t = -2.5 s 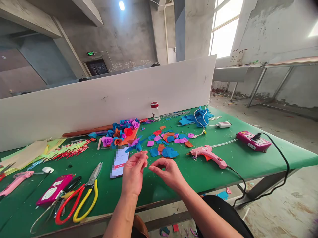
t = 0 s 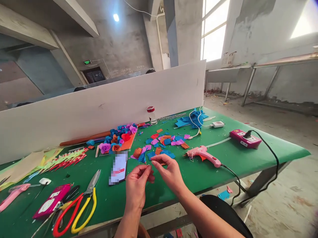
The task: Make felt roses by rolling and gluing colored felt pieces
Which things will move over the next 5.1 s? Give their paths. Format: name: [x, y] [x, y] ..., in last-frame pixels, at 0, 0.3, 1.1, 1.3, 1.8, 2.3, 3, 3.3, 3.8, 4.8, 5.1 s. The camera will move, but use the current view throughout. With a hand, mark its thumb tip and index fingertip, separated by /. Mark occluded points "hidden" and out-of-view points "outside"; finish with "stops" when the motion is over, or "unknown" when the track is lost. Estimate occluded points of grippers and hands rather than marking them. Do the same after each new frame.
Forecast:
blue, purple and orange felt rose: [142, 155] [148, 154] [147, 155] [144, 155] [144, 155] [144, 156] [139, 155] [137, 161] [141, 164] [139, 163] [126, 162]
left hand: [152, 166]/[150, 168] [159, 166]/[157, 170] [149, 162]/[150, 162] [149, 162]/[148, 162] [149, 162]/[148, 161] [150, 161]/[147, 161] [145, 162]/[145, 160] [146, 165]/[142, 160] [145, 170]/[139, 166] [149, 171]/[148, 172] [138, 167]/[136, 167]
right hand: [153, 162]/[151, 162] [152, 164]/[153, 159] [151, 164]/[151, 164] [153, 162]/[151, 158] [154, 164]/[148, 158] [153, 166]/[148, 158] [159, 161]/[151, 156] [160, 161]/[152, 157] [163, 156]/[162, 158] [150, 173]/[148, 178] [156, 162]/[155, 159]

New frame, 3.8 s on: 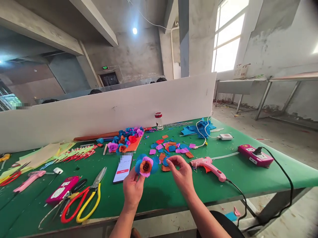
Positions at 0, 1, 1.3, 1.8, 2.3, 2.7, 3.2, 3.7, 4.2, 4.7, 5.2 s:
blue, purple and orange felt rose: [146, 165] [144, 164] [132, 162] [139, 164] [133, 161] [131, 160] [135, 159] [138, 158] [141, 163] [161, 164] [159, 165]
blue felt petal: [172, 161] [172, 161] [172, 161] [172, 161] [172, 161] [172, 161] [171, 160] [178, 153] [170, 165] [171, 184] [166, 185]
left hand: [149, 172]/[144, 167] [152, 173]/[151, 174] [143, 168]/[141, 168] [143, 171]/[143, 171] [137, 168]/[138, 172] [135, 168]/[135, 170] [139, 168]/[139, 170] [141, 167]/[142, 169] [152, 168]/[151, 171] [169, 182]/[164, 182] [163, 180]/[160, 182]
right hand: [167, 160]/[166, 163] [153, 175]/[151, 180] [161, 166]/[159, 163] [174, 150]/[173, 152] [155, 156]/[156, 153] [165, 149]/[164, 148] [174, 165]/[174, 160] [176, 153]/[178, 152] [168, 164]/[171, 162] [180, 178]/[184, 176] [220, 166]/[222, 169]

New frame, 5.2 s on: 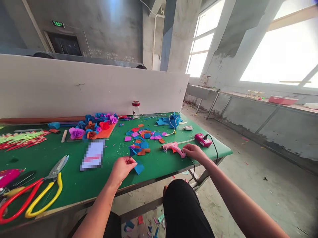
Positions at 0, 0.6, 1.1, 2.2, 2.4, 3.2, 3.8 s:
right hand: [183, 149]/[184, 151] [178, 143]/[181, 146] [144, 135]/[144, 132] [178, 138]/[180, 142] [178, 137]/[178, 142] [173, 135]/[173, 140] unknown

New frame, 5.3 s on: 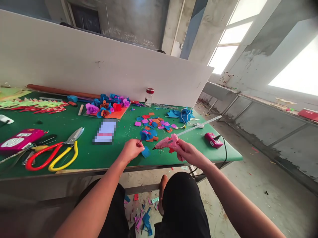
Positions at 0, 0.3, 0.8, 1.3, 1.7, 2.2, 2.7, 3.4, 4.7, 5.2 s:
pink hot glue gun with orange trigger: [170, 143] [164, 145] [161, 145] [160, 146] [160, 146] [161, 145] [164, 143] [163, 145] [163, 145] [160, 147]
right hand: [173, 146]/[173, 150] [167, 150]/[168, 152] [166, 151]/[165, 151] [165, 152]/[164, 151] [165, 152]/[163, 150] [166, 151]/[165, 151] [168, 149]/[163, 146] [166, 150]/[164, 149] [168, 150]/[165, 149] [164, 153]/[163, 151]

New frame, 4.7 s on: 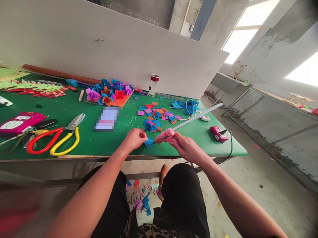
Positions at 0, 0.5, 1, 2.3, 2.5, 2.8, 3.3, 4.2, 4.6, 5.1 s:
blue, purple and orange felt rose: [150, 125] [150, 125] [150, 125] [150, 125] [150, 125] [150, 125] [149, 124] [143, 117] [129, 112] [143, 117]
blue felt petal: [149, 142] [148, 142] [148, 142] [147, 141] [148, 142] [148, 141] [150, 141] [149, 134] [140, 128] [148, 134]
pink hot glue gun with orange trigger: [167, 136] [163, 137] [162, 137] [163, 136] [163, 136] [165, 136] [180, 134] [188, 134] stops
left hand: [146, 140]/[145, 141] [145, 140]/[145, 141] [145, 140]/[145, 141] [145, 140]/[145, 141] [146, 140]/[145, 141] [146, 140]/[145, 141] [150, 138]/[146, 137] [147, 134]/[143, 130] [138, 125]/[134, 125] [149, 132]/[143, 131]
right hand: [171, 140]/[169, 140] [167, 144]/[166, 142] [166, 144]/[166, 145] [167, 143]/[167, 144] [167, 143]/[168, 144] [169, 142]/[168, 141] [182, 140]/[181, 137] [174, 136]/[169, 130] [153, 137]/[151, 142] [150, 131]/[151, 134]

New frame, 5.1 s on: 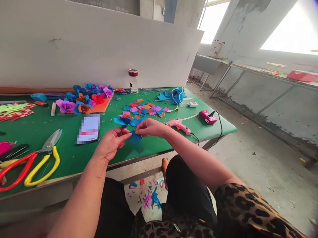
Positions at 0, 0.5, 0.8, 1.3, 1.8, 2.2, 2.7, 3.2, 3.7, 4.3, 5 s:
blue, purple and orange felt rose: [124, 120] [101, 114] [95, 114] [96, 120] [97, 127] [102, 124] [113, 133] [109, 128] [104, 123] [115, 123] [122, 121]
blue felt petal: [135, 137] [128, 120] [126, 120] [131, 112] [131, 112] [130, 113] [129, 113] [127, 115] [128, 116] [130, 115] [135, 117]
left hand: [134, 135]/[129, 135] [113, 125]/[114, 124] [109, 123]/[107, 127] unknown
right hand: [136, 133]/[138, 136] [131, 117]/[132, 123] [129, 116]/[130, 123] [137, 109]/[133, 118] [137, 110]/[133, 119] [136, 112]/[131, 120] [135, 113]/[129, 120] [133, 113]/[128, 121] [133, 116]/[128, 123] [134, 116]/[129, 124] [136, 117]/[132, 122]

